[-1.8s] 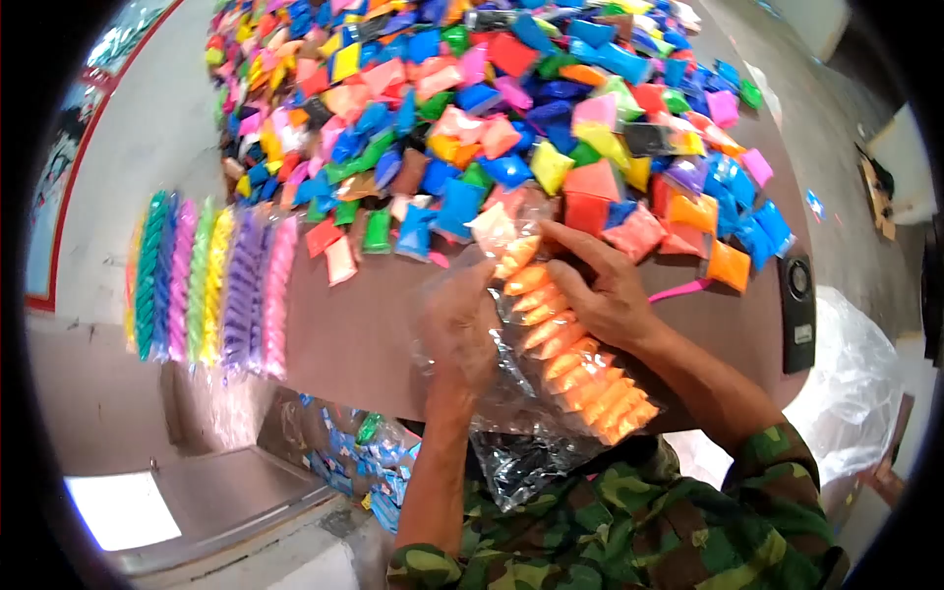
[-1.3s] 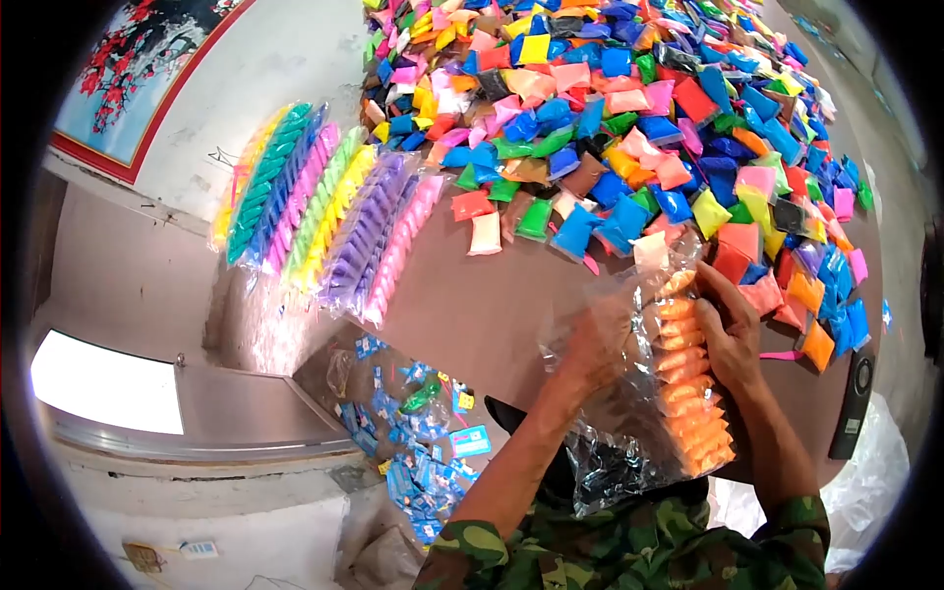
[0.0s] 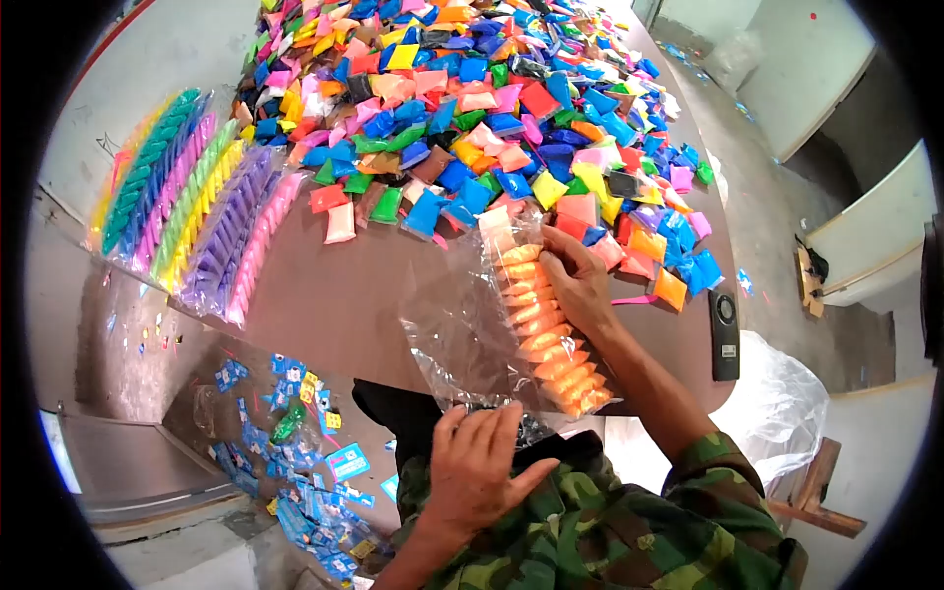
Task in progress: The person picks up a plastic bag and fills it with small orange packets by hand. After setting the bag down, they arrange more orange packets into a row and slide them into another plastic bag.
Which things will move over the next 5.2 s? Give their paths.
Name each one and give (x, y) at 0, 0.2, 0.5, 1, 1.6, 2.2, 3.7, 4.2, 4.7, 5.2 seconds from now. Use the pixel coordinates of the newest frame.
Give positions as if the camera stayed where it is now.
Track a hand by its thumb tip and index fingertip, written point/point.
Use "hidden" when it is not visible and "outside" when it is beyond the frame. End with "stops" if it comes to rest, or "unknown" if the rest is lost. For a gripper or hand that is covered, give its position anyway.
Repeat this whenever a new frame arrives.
clear plastic bag of orange packets: (519, 327) (517, 336) (453, 344) (431, 324) (455, 322) (468, 316) (458, 337) (465, 327) (471, 324) (475, 327)
small light orange packet: (519, 255) (527, 259) (523, 290) (504, 298) (522, 285) (519, 289) (520, 300) (532, 293) stops
left hand: (543, 459)/(516, 406) (487, 438)/(490, 407) (351, 374)/(355, 344) (424, 376)/(373, 307) (432, 350)/(419, 305) (467, 320)/(460, 280) (405, 387)/(378, 354) (406, 359)/(392, 348) (413, 343)/(396, 313) (453, 354)/(443, 340)
right hand: (545, 254)/(543, 231) (555, 260)/(555, 237) (561, 313)/(574, 281) (564, 303)/(568, 277) (557, 295)/(556, 283) (544, 295)/(540, 289) (549, 285)/(550, 284) (563, 277)/(563, 273) (562, 276)/(555, 270) (563, 278)/(554, 271)

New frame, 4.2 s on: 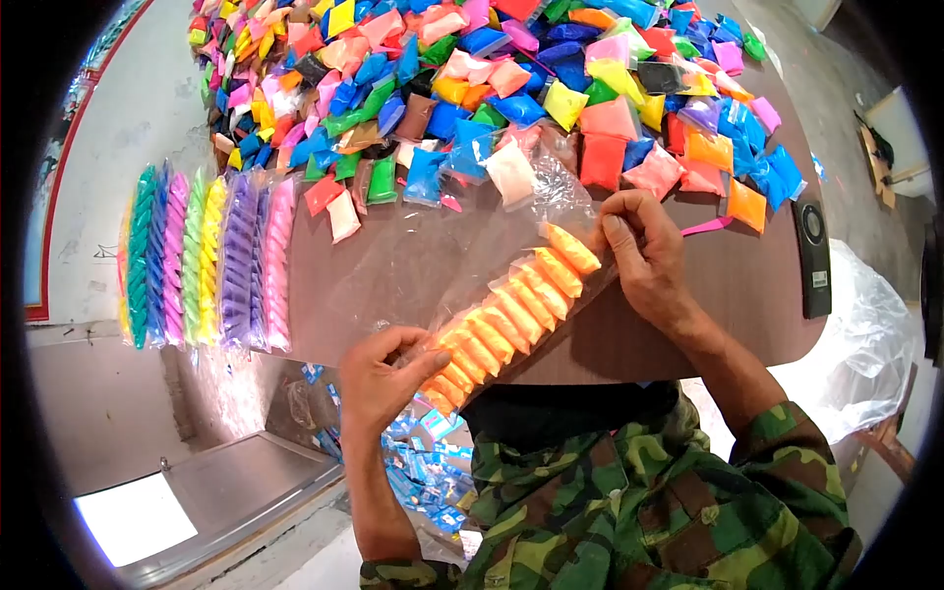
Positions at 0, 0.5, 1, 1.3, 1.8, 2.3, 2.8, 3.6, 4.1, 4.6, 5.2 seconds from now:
clear plastic bag of orange packets: (494, 310) (498, 308) (506, 308) (509, 309) (510, 312) (504, 314) (506, 322) (495, 337) (485, 345) (469, 344) (460, 325)
small light orange packet: (569, 249) (570, 249) (573, 252) (573, 252) (572, 251) (566, 255) (559, 269) hidden hidden hidden hidden
left hand: (439, 356)/(423, 345) (439, 342)/(413, 312) (487, 344)/(477, 325) (493, 321)/(479, 301) (496, 286)/(481, 269) (515, 393)/(467, 341) (506, 379)/(464, 331) (495, 396)/(448, 334) (474, 402)/(440, 351) (453, 394)/(425, 353) (422, 346)/(418, 350)
right hand: (606, 221)/(604, 215) (603, 220)/(593, 212) (606, 222)/(593, 213) (603, 229)/(591, 215) (594, 232)/(591, 210) (588, 240)/(589, 213) (555, 348)/(523, 279) (546, 354)/(523, 289) (542, 359)/(524, 294) (530, 357)/(530, 290) (505, 317)/(510, 256)

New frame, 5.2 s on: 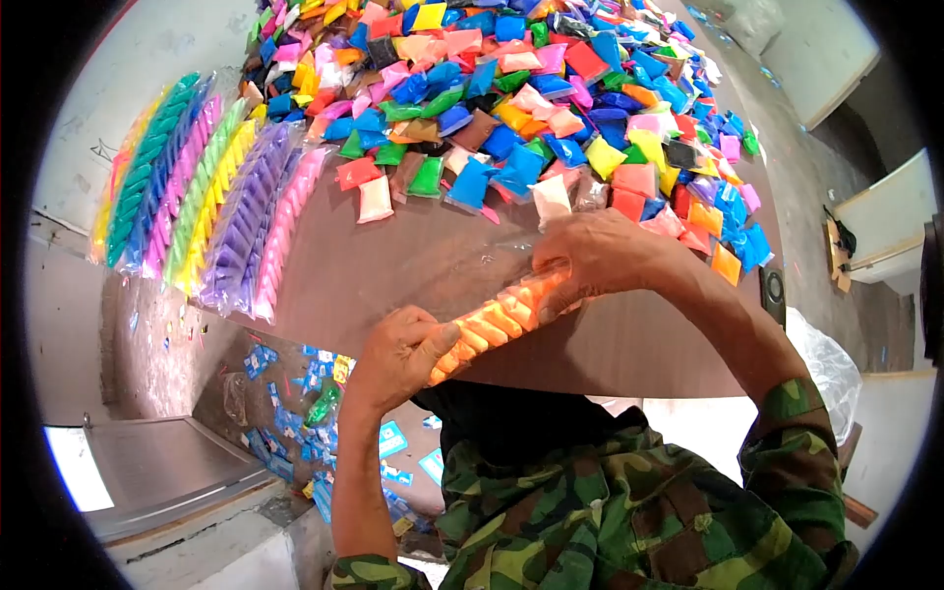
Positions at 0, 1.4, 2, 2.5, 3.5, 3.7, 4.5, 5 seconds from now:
clear plastic bag of orange packets: (494, 320) (472, 294) (470, 293) (478, 292) (508, 290) (500, 304) (510, 303) (498, 311)
left hand: (455, 334)/(440, 341) (411, 282)/(377, 251) (421, 307)/(403, 296) (440, 351)/(406, 310) (519, 329)/(494, 259) (487, 357)/(461, 293) (528, 338)/(498, 270) (458, 370)/(421, 317)
right hand: (543, 316)/(545, 268) (498, 271)/(476, 209) (503, 279)/(511, 248) (539, 297)/(531, 238) (560, 294)/(550, 252) (556, 308)/(547, 259) (558, 313)/(556, 260) (559, 318)/(559, 255)

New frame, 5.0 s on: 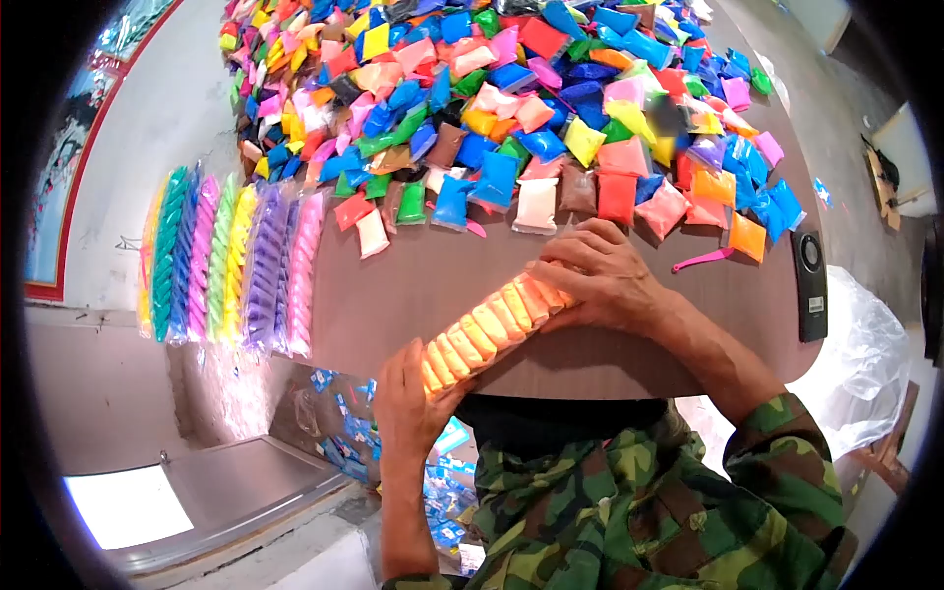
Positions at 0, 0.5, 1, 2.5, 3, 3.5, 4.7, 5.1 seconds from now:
clear plastic bag of orange packets: (488, 329) (501, 321) (529, 306) (518, 315) (514, 320) (496, 330) (375, 317) (229, 255)
left hand: (465, 384)/(419, 342) (479, 389)/(428, 330) (520, 353)/(481, 298) (504, 349)/(474, 300) (522, 353)/(488, 299) (473, 385)/(431, 332) (386, 372)/(336, 343) (239, 292)/(211, 290)
right hand: (551, 328)/(535, 268) (560, 327)/(555, 262) (581, 317)/(580, 199) (575, 325)/(558, 269) (567, 338)/(540, 278) (565, 328)/(544, 280) (567, 325)/(550, 243) (565, 312)/(555, 262)

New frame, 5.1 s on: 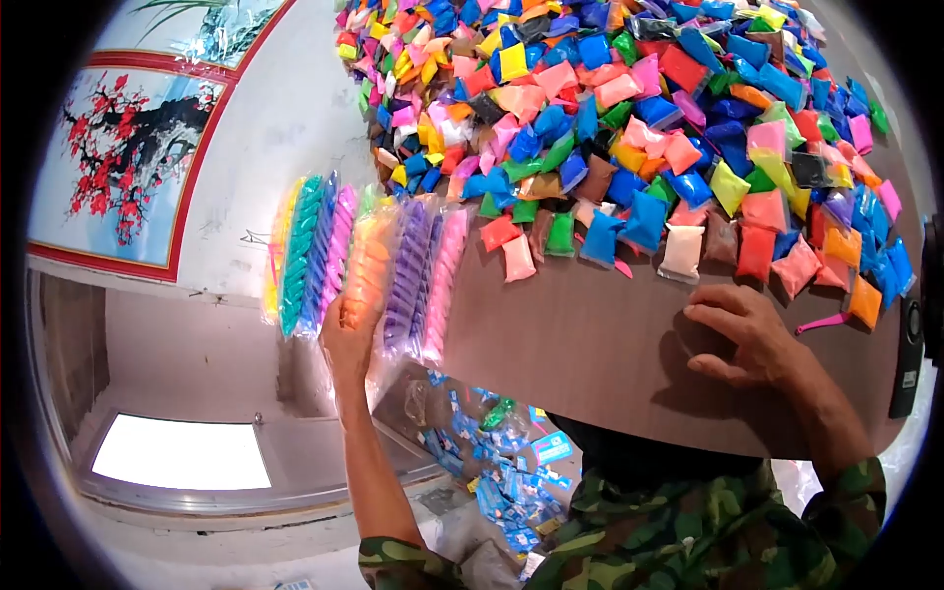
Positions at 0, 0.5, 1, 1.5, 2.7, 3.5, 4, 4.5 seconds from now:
clear plastic bag of orange packets: (369, 265) (380, 253) (381, 252) (383, 253) (385, 252) (380, 274) stops
left hand: (378, 302)/(347, 296) (382, 274)/(364, 274) (384, 274)/(365, 274) (387, 274)/(367, 272) (390, 275)/(369, 278) (525, 318)/(505, 307) stops
right hand: (696, 366)/(694, 315) (696, 361)/(695, 315) (699, 360)/(695, 315) (699, 357)/(695, 315) (702, 358)/(698, 319) (697, 353)/(695, 315) (697, 355)/(695, 320) (700, 362)/(698, 334)

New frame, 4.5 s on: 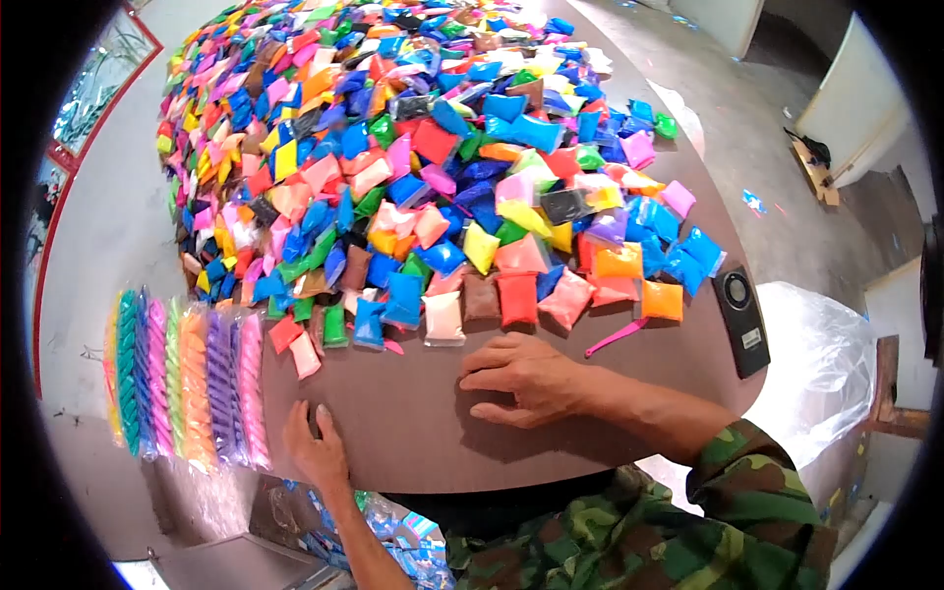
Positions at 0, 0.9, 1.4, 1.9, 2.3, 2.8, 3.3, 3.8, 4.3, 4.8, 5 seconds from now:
small bright orange packet: (617, 261) (617, 261) (617, 261) (617, 261) (617, 261) (617, 261) (620, 254) (431, 379) (455, 371) stops
left hand: (320, 412)/(303, 404) (319, 413)/(304, 405) (318, 413)/(305, 405) (319, 413)/(304, 405) (318, 413)/(303, 406) (428, 362)/(410, 341) (630, 272)/(624, 245) (432, 362)/(427, 363) (444, 367)/(451, 369) (449, 373)/(456, 374) (454, 376)/(455, 372)
right hand: (482, 414)/(472, 390) (483, 414)/(474, 392) (482, 414)/(471, 391) (478, 404)/(470, 389) (477, 399)/(472, 389) (481, 394)/(481, 387) (476, 390)/(469, 381) (489, 336)/(479, 325) (477, 366)/(476, 359) stops

